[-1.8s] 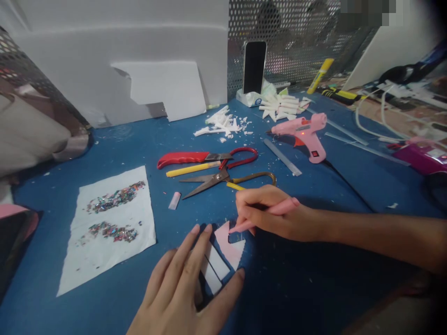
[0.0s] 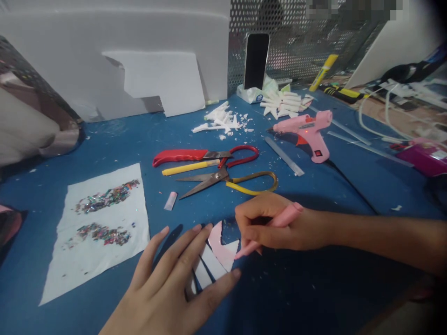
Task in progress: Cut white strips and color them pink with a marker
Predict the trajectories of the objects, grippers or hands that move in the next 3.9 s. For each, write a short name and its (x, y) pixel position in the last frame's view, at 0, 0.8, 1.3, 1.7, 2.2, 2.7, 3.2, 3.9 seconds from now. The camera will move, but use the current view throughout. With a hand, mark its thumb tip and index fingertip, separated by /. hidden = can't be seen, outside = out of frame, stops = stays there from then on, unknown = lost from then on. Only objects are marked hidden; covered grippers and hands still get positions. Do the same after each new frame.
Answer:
pink marker: (270, 230) (270, 230) (270, 228) (268, 227) (271, 230) (268, 225) (265, 223) (265, 222)
left hand: (213, 305)/(238, 271) outside/(238, 271) outside/(238, 273) stops
right hand: (240, 240)/(254, 246) (238, 236)/(254, 247) (237, 235)/(253, 247) (237, 232)/(252, 245) (238, 232)/(257, 246) (235, 229)/(255, 242) (237, 226)/(256, 241) (236, 224)/(256, 242)

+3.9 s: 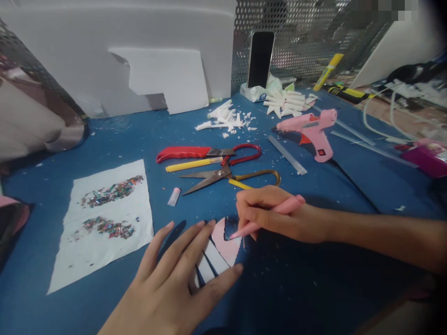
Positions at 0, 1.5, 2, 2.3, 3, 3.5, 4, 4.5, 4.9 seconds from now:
right hand: (240, 219)/(259, 237) (242, 212)/(258, 237) (241, 210)/(256, 236) (242, 211)/(260, 238) (241, 205)/(256, 234) (243, 205)/(258, 234) (243, 202)/(258, 232) (243, 201)/(259, 232) (242, 206)/(256, 232)

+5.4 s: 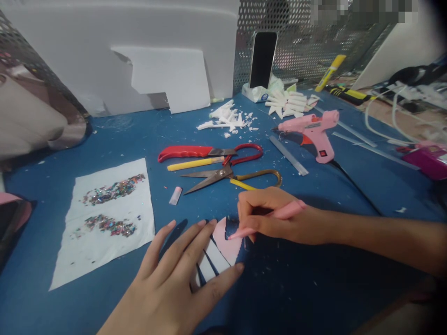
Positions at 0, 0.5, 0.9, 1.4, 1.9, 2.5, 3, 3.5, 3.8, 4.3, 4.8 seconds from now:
pink marker: (267, 221) (267, 220) (271, 221) (272, 223) (268, 220) (266, 221) (265, 220) (268, 229) (272, 241) (271, 228) (270, 230)
right hand: (240, 227)/(252, 233) (240, 225)/(253, 236) (240, 230)/(253, 236) (242, 232)/(256, 238) (245, 243)/(236, 234) (241, 224)/(245, 231) (242, 227)/(255, 234) (244, 223)/(255, 235) (247, 241)/(265, 245) (246, 224)/(260, 234) (247, 224)/(261, 235)

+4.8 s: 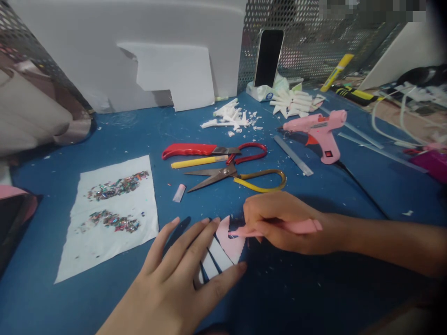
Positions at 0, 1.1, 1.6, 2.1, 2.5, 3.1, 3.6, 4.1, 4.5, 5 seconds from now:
left hand: (233, 332)/(245, 265) (232, 333)/(244, 266) (234, 334)/(246, 267) (231, 333)/(245, 267) (230, 328)/(244, 266) (230, 327)/(245, 268) (229, 322)/(245, 269) (230, 323)/(247, 269) (227, 318)/(247, 267) (224, 316)/(244, 267)
right hand: (252, 222)/(265, 234) (249, 233)/(256, 244) (248, 238)/(254, 243) (248, 245)/(249, 245) (248, 252)/(248, 246) (248, 257)/(249, 249) (249, 257)/(252, 254) (252, 253)/(256, 254) (250, 244)/(255, 250) (247, 241)/(254, 250)

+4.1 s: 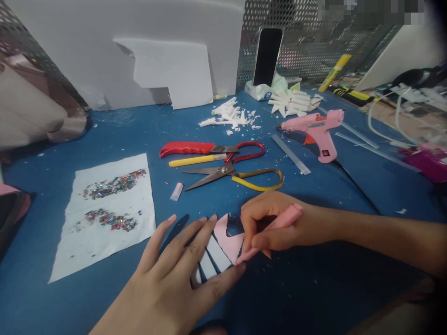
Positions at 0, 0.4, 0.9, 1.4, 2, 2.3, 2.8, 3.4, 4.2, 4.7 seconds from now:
pink marker: (270, 234) (273, 230) (271, 234) (271, 228) (270, 224) (272, 220) (272, 216) (271, 228) (265, 225) (266, 222)
left hand: (227, 321)/(244, 267) (224, 315)/(244, 265) (222, 314)/(242, 265) (223, 314)/(243, 267) (221, 313)/(242, 267) (221, 311)/(242, 266) (219, 314)/(242, 267) (217, 315)/(240, 268) (218, 310)/(241, 266) (217, 310)/(241, 266)
right hand: (250, 251)/(253, 252) (248, 241)/(253, 248) (244, 239)/(252, 248) (243, 231)/(252, 244) (242, 225)/(251, 237) (242, 220)/(253, 234) (244, 217)/(252, 238) (242, 229)/(251, 239) (242, 240)/(243, 241) (242, 235)/(246, 239)

